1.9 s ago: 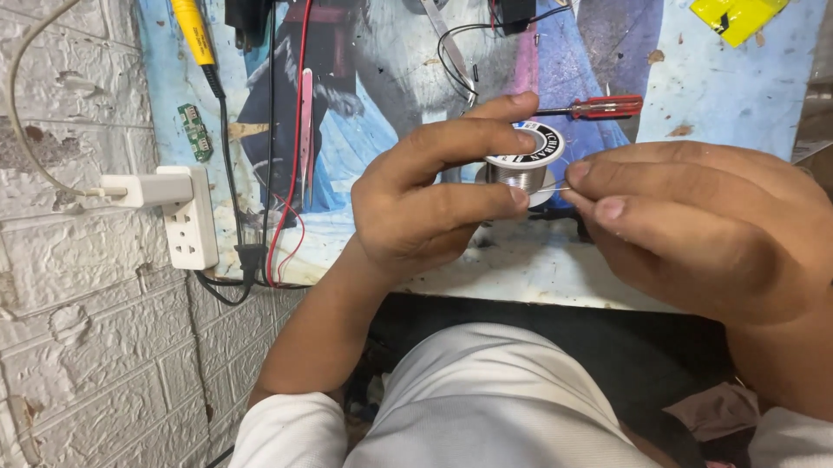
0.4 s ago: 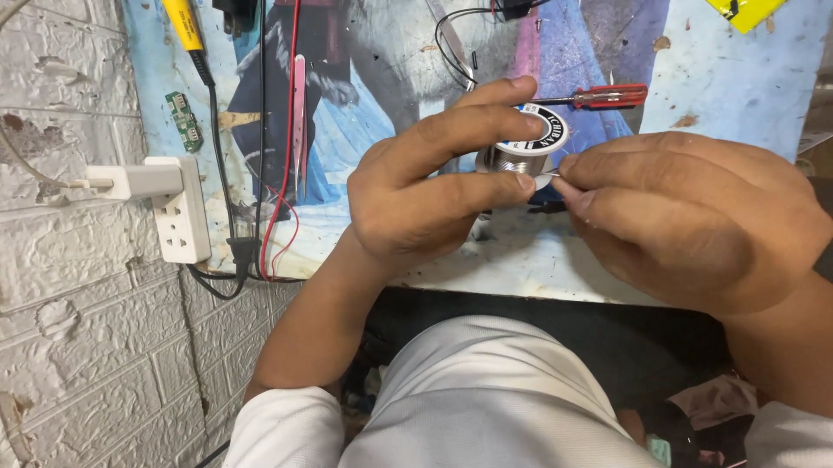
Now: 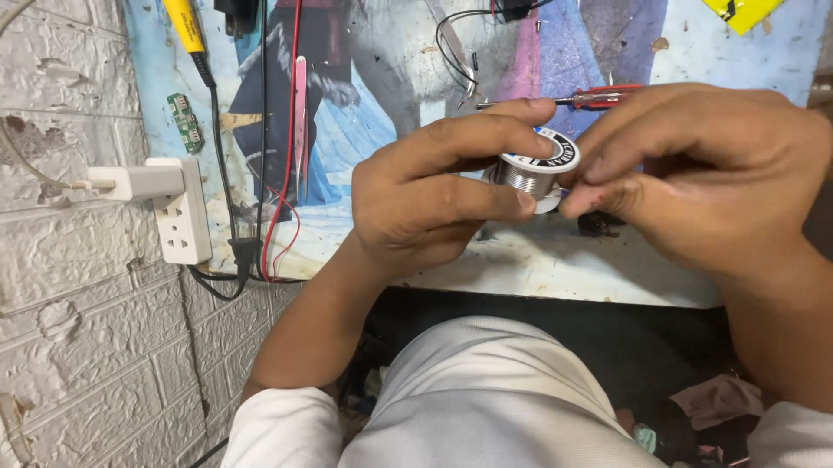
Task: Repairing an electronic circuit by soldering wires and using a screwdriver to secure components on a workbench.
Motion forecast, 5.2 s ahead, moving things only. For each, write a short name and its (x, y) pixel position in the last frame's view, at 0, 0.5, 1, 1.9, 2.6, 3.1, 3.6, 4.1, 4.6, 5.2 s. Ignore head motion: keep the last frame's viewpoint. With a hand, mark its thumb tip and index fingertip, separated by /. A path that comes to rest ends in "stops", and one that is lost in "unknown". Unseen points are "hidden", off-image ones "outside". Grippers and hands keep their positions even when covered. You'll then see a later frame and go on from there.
white spool of solder wire: (535, 169) (536, 177) (532, 155) (538, 169) (552, 143) (543, 129) (503, 107) (388, 86) (306, 71) (306, 71)
red-handled screwdriver: (577, 100) (577, 100) (577, 100) (577, 100) (577, 100) (577, 100) (577, 100) (577, 100) (567, 109) (498, 167)
thin black circuit strip: (546, 206) (546, 206) (546, 206) (546, 206) (546, 206) (546, 206) (546, 206) (546, 206) (456, 221) (417, 181)
left hand: (512, 195)/(529, 204) (521, 188)/(518, 203) (498, 173)/(508, 169) (499, 177)/(502, 181) (510, 164)/(544, 107) (519, 158)/(543, 69) (503, 122)/(502, 42) (360, 85)/(339, 28) (431, 208)/(421, 208) (405, 105)/(438, 58)
right hand: (570, 192)/(596, 179) (559, 213)/(560, 136) (541, 177)/(554, 144) (547, 203)/(554, 168) (552, 175)/(573, 145) (538, 179)/(554, 146) (591, 148)/(609, 83) (683, 58)/(701, 19) (631, 105)/(633, 61) (561, 133)/(563, 109)

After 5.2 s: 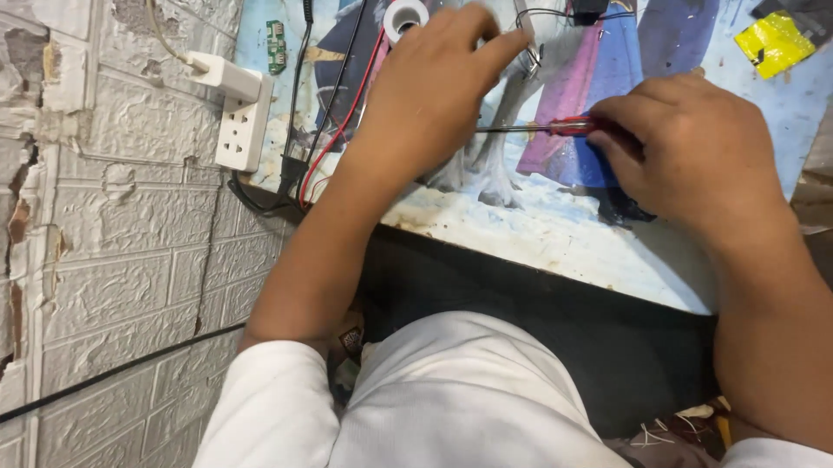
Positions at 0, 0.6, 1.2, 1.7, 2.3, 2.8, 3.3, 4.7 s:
red-handled screwdriver: (547, 127) (552, 111) stops
black battery with yellow tape: (789, 29) (789, 29) (743, 13) (714, 3) outside outside outside outside
thin black circuit strip: (464, 146) (440, 123) hidden hidden hidden hidden hidden hidden
left hand: (472, 73)/(513, 36) (400, 28)/(444, 29) unknown
right hand: (596, 133)/(602, 113) (632, 110)/(656, 81) unknown

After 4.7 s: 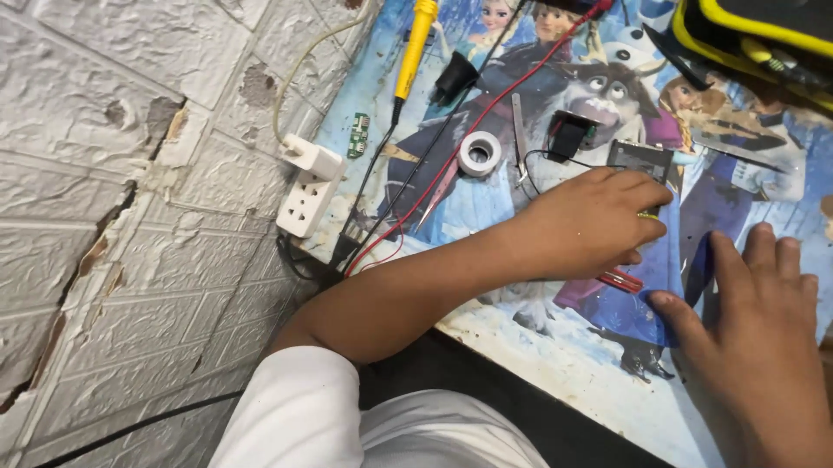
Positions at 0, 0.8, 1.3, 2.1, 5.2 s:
black battery with yellow tape: (639, 165) (639, 162) (637, 161) (639, 162) (632, 185)
left hand: (631, 261)/(647, 236) (630, 260)/(647, 234) (627, 260)/(645, 233) (624, 261)/(645, 235) (519, 289)/(520, 278)

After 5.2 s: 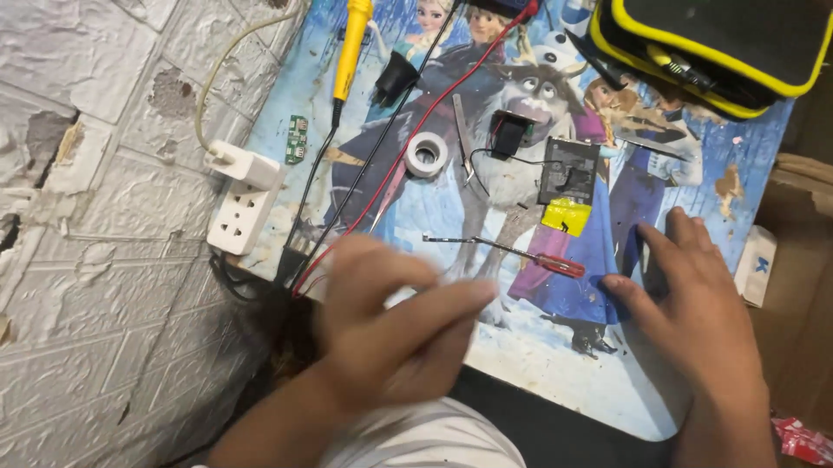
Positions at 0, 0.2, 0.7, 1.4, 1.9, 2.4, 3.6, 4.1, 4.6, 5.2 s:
red-handled screwdriver: (535, 257) (535, 257) (535, 257) (545, 268) (551, 273) (538, 271) (546, 264) (549, 265) (543, 263) (552, 263)
left hand: (484, 301)/(484, 291) (506, 277)/(504, 268) (504, 281)/(503, 264) (480, 268)/(508, 267) (491, 267)/(509, 261) (497, 268)/(508, 263) (501, 268)/(510, 263) stops
right hand: (609, 281)/(641, 226) (610, 293)/(635, 230) (604, 319)/(614, 275) (570, 332)/(575, 285) (571, 327)/(573, 289) (561, 328)/(567, 290) (563, 332)/(569, 293) stops

